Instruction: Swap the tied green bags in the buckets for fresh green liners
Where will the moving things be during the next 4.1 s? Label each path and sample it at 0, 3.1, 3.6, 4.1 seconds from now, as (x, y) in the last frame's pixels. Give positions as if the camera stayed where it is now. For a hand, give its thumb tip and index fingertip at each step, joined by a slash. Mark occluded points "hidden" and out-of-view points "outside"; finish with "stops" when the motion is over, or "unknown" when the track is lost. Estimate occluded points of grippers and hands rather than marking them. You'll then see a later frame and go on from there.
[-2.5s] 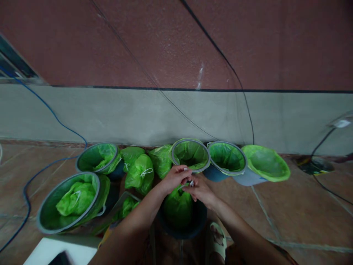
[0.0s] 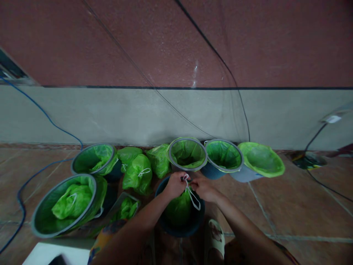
tied green plastic bag: (179, 208) (175, 204) (150, 163) (110, 157)
left hand: (186, 183)/(190, 182) (182, 179)/(183, 187) (131, 156)/(129, 149) (151, 161)/(154, 154)
right hand: (192, 186)/(192, 191) (182, 194)/(181, 170) (148, 145)/(150, 145) (139, 193)/(138, 194)

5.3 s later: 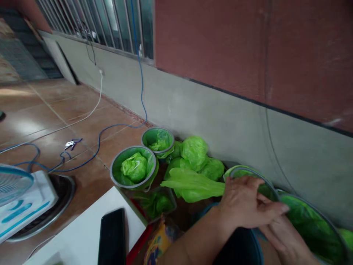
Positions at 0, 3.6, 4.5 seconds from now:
fresh green bin liner: (196, 185) (318, 250) outside
left hand: (289, 211)/(269, 184) (268, 180)/(258, 176) (297, 249)/(292, 247)

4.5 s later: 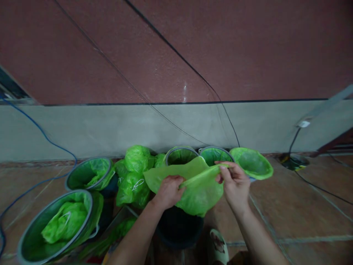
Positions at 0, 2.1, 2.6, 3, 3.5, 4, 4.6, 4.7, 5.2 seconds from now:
fresh green bin liner: (193, 188) outside outside outside outside outside (243, 251) (256, 249) outside
left hand: (186, 187)/(186, 188) outside/(173, 259) unknown

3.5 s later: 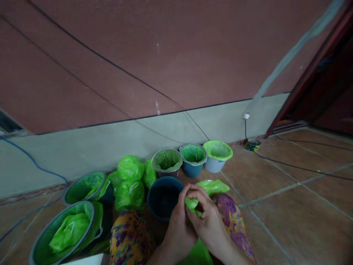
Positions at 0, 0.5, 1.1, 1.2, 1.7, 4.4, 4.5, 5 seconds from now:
fresh green bin liner: (200, 213) (192, 216) (192, 189) (198, 186) (203, 199) (169, 195) stops
left hand: (200, 217)/(191, 186) (176, 204)/(178, 188) (162, 189)/(156, 179) (176, 194)/(171, 191) (180, 197)/(182, 198) (162, 198)/(165, 196) (165, 198)/(167, 196) unknown
right hand: (190, 210)/(186, 199) (207, 202)/(197, 179) (202, 170)/(200, 169) (198, 171)/(196, 169) (184, 214)/(179, 206) (174, 190)/(175, 194) (171, 190)/(172, 195) unknown

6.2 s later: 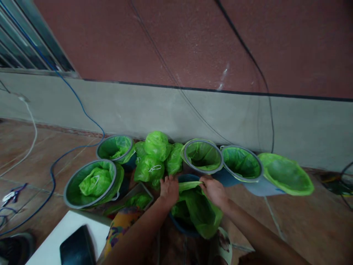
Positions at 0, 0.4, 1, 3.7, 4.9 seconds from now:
fresh green bin liner: (197, 206) (198, 209) (192, 199) (188, 199) (192, 199)
left hand: (177, 191)/(178, 184) (193, 186)/(194, 188) unknown
right hand: (201, 185)/(200, 186) (203, 189)/(201, 191) (209, 185)/(206, 187) unknown

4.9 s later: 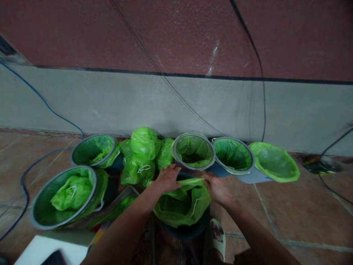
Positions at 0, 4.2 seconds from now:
left hand: (181, 186)/(181, 171) (171, 215)/(172, 208)

